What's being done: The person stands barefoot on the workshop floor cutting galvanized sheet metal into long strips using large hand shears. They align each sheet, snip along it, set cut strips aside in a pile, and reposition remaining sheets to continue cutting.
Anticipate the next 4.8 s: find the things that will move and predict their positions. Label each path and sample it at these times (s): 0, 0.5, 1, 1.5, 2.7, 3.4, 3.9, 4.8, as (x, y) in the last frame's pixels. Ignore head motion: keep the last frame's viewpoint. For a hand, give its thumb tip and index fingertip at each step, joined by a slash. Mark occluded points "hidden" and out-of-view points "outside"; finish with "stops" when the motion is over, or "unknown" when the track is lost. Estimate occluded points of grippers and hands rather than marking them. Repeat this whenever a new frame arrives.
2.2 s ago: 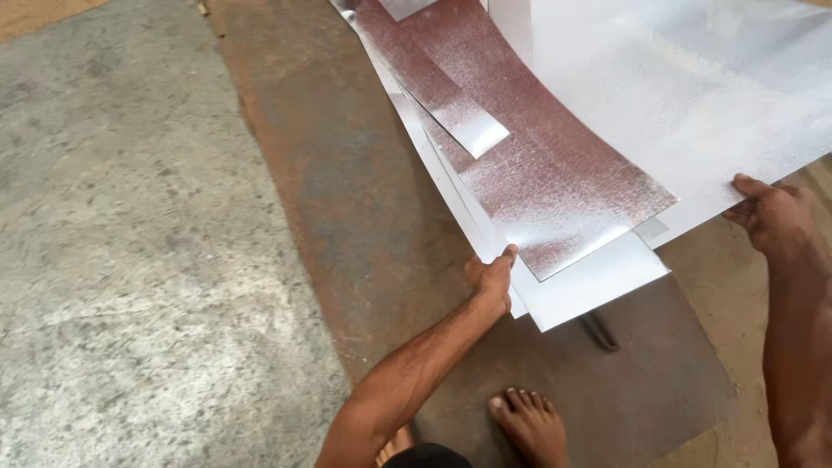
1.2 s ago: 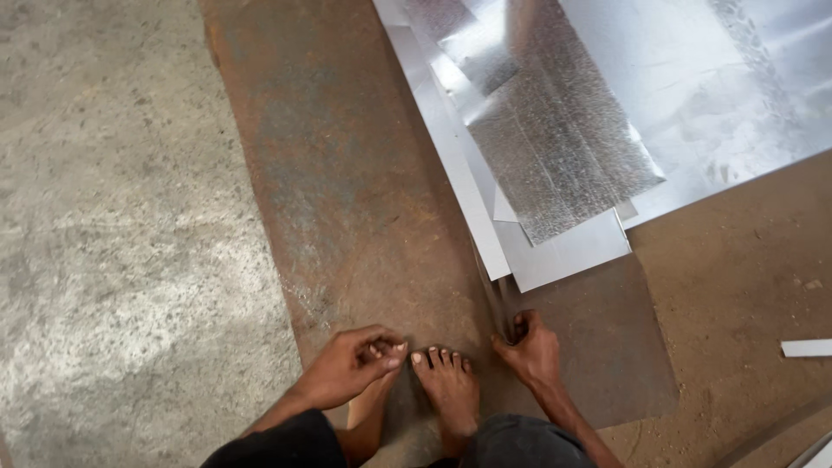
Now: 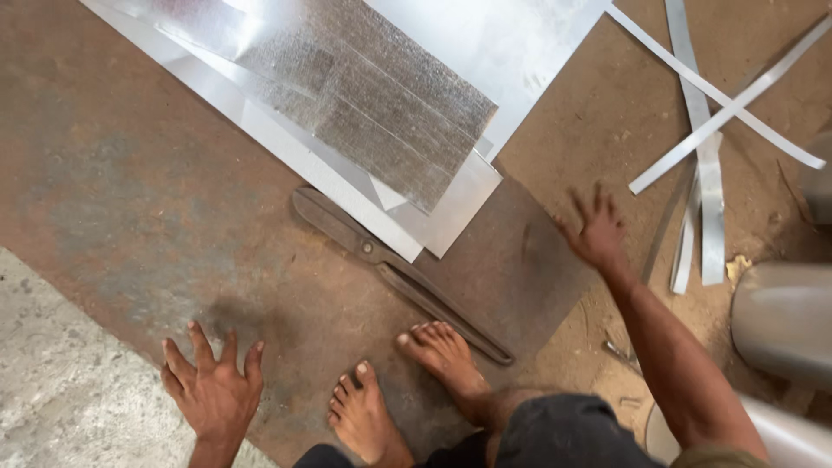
large metal hand shears: (397, 269) (397, 269) (397, 269) (397, 269) (397, 269) (397, 269) (397, 269) (425, 273)
scored galvanized sheet: (338, 85) (338, 85) (338, 85) (338, 85) (338, 85) (349, 73) (311, 126) (253, 163)
long galvanized strip: (208, 26) (208, 26) (208, 26) (208, 26) (134, 164) (66, 276) (124, 337) (124, 337)
left hand: (259, 348)/(231, 336) (464, 258)/(464, 218) (527, 224)/(519, 213) (533, 169)/(573, 123) (181, 311)/(187, 299) (216, 382)/(209, 386) (245, 291)/(291, 271) (297, 254)/(289, 238)
right hand: (552, 218)/(568, 186) (558, 221)/(602, 165) (559, 243)/(607, 189) (531, 236)/(562, 199) (275, 258)/(281, 253) (448, 142)/(468, 72) (445, 177)/(435, 166) (502, 337)/(513, 311)

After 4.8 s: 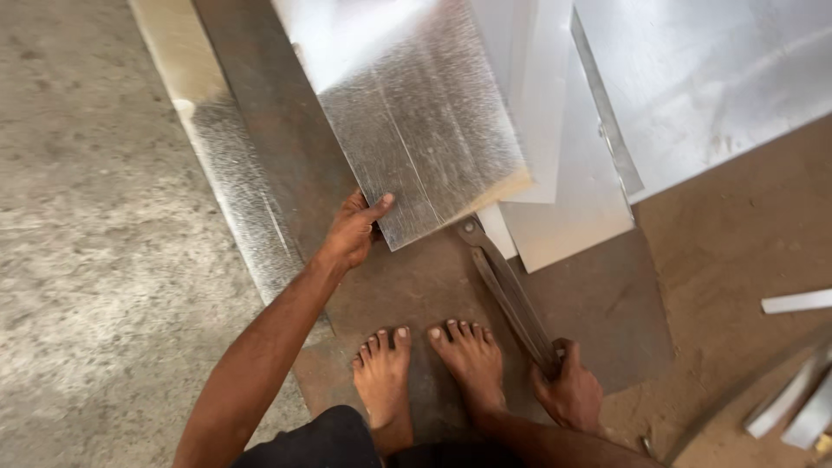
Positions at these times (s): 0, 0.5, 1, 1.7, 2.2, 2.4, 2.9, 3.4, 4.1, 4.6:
large metal hand shears: (494, 270) (520, 332) (503, 300) (498, 299) (496, 301) (499, 307) (493, 292) (492, 286) (460, 237) (461, 243)
scored galvanized sheet: (403, 91) (395, 94) (428, 128) (450, 161) (443, 147) (441, 151) (449, 160) (441, 162) stops
left hand: (393, 194)/(391, 175) (382, 167)/(373, 151) (418, 203)/(409, 186) (423, 223)/(414, 204) (424, 219)/(417, 208) (423, 223)/(415, 210) (439, 251)/(435, 241) (428, 238)/(426, 231) (453, 290)/(456, 281) (422, 235)/(423, 231)
right hand: (535, 368)/(558, 350) (454, 358)/(435, 335) (448, 352)/(442, 339) (449, 362)/(445, 353) (488, 394)/(490, 382) (565, 436)/(581, 450) (558, 427)/(558, 394) (559, 417)/(568, 397) (533, 367)/(537, 346) (524, 373)/(542, 387)

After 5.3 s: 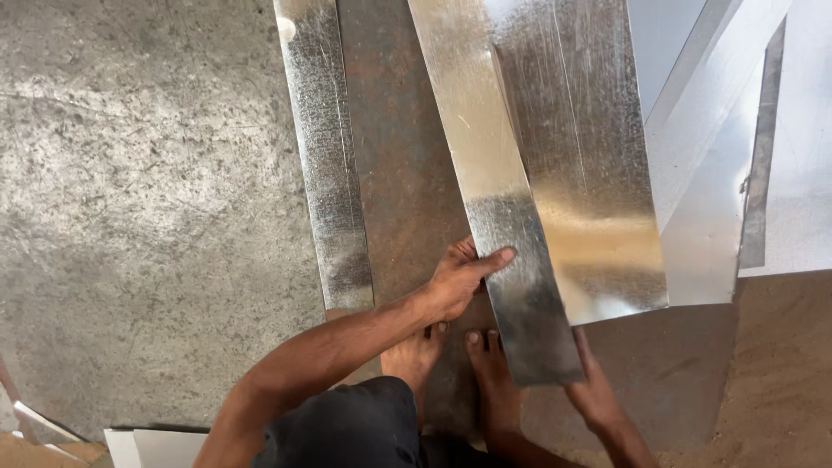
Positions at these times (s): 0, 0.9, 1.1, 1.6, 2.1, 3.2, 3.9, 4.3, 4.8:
large metal hand shears: (520, 149) (497, 34) (494, 29) outside (497, 175) stops
scored galvanized sheet: (553, 143) (552, 131) (552, 134) (579, 114) (580, 124) (585, 113) (578, 122) (549, 144) (462, 111)
cut galvanized strip: hidden hidden hidden (488, 210) (285, 128) (238, 159) (293, 117) (307, 142) (307, 142)
left hand: (507, 262)/(512, 256) (525, 280)/(531, 276) (523, 269)/(525, 267) (527, 263)/(532, 259) (340, 177)/(334, 167) (326, 181)/(290, 157) (337, 186)/(298, 158) (351, 207)/(319, 174) (440, 257)/(432, 250)
right hand: (552, 348)/(559, 327) (554, 267)/(551, 248) (541, 270)/(549, 252) (522, 222)/(534, 211) (564, 290)/(604, 271) (601, 260)/(686, 217) (618, 239)/(660, 228) (642, 252)/(633, 255) (555, 237)/(567, 219)

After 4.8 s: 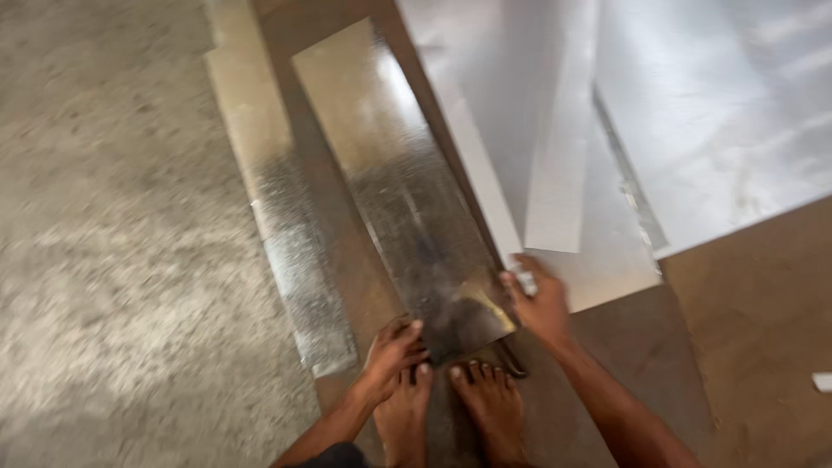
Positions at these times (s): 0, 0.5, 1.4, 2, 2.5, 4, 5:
large metal hand shears: (511, 358) (491, 325) (529, 358) (523, 341) (522, 342) (526, 332) (515, 309)
scored galvanized sheet: (406, 195) (404, 148) (427, 162) (445, 194) (446, 193) (448, 223) (447, 216)
left hand: (415, 320)/(410, 319) (433, 286)/(436, 281) (435, 234)/(426, 218) (445, 259)/(437, 245) (445, 253)/(440, 246) (466, 305)/(467, 301) (473, 315)/(474, 310)
right hand: (509, 278)/(517, 262) (496, 360)/(513, 332) (472, 394)/(473, 386) outside outside (586, 464)/outside (571, 451)/(577, 431)

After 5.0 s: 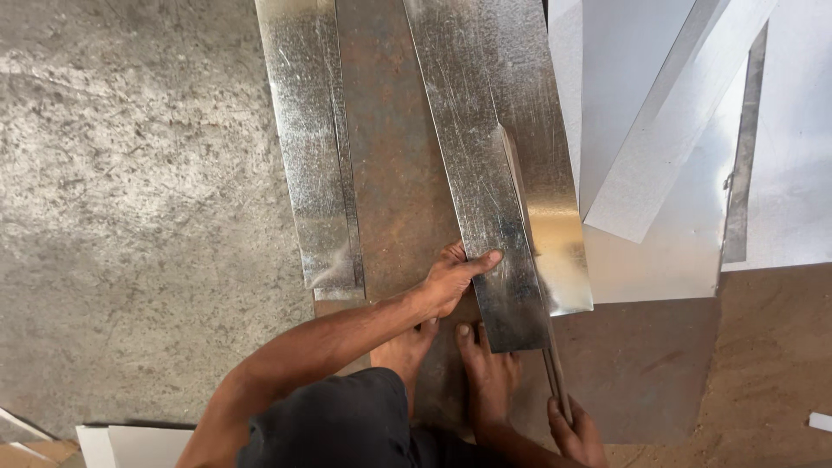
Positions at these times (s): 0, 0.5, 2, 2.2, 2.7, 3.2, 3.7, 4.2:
large metal hand shears: (534, 260) (527, 233) (502, 95) (494, 52) (486, 26) (483, 45) (481, 167) (481, 167)
scored galvanized sheet: (501, 143) (505, 149) (533, 107) (537, 93) (535, 92) (536, 113) (536, 113) (543, 116)
cut galvanized strip: hidden hidden hidden hidden (480, 175) (472, 181) (298, 85) (295, 95)
left hand: (498, 264)/(500, 257) (500, 288)/(503, 290) (506, 271)/(511, 274) (520, 283)/(514, 293) (516, 282)/(518, 281) (497, 279)/(500, 279) (325, 196)/(299, 183) (327, 193)/(305, 180)
right hand: (546, 401)/(556, 384) (542, 385)/(556, 398) (536, 275)/(540, 259) (534, 249)/(552, 221) (531, 232)/(537, 217) (522, 191)/(535, 188) (530, 273)/(560, 261) (579, 233)/(593, 225)

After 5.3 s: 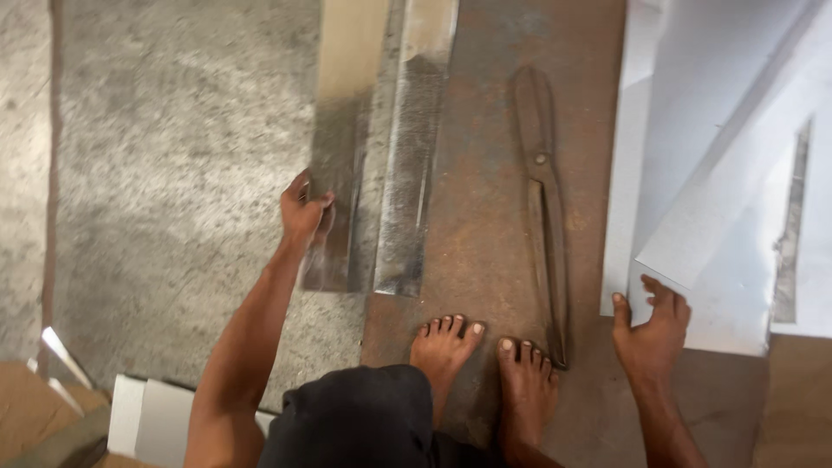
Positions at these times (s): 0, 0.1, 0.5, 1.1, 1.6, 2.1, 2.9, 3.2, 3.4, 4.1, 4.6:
long galvanized strip: (416, 117) (416, 117) (416, 117) (460, 95) (474, 94) (471, 137) (470, 160) (459, 162) (453, 158) hidden hidden
matte silver metal strip: (741, 149) (741, 149) (741, 149) (807, 130) (800, 133) (690, 177) (574, 186) (498, 174) (485, 170) (492, 189) (440, 143)
left hand: (333, 189)/(311, 161) (337, 196)/(308, 168) (432, 230)/(374, 178) (399, 201)/(394, 176) (419, 201)/(411, 179) (460, 225)/(438, 175) (469, 236)/(447, 190) (479, 237)/(457, 206) (490, 252)/(461, 209) (488, 247)/(458, 204) (417, 219)/(397, 179)
right hand: (617, 298)/(646, 280) (643, 301)/(680, 285) (649, 270)/(729, 257) (624, 248)/(709, 229) (649, 248)/(737, 239) (625, 290)/(630, 278) (568, 316)/(575, 327) (520, 314)/(525, 290) (504, 311)/(519, 286) (517, 317)/(515, 304) (682, 322)/(756, 306)

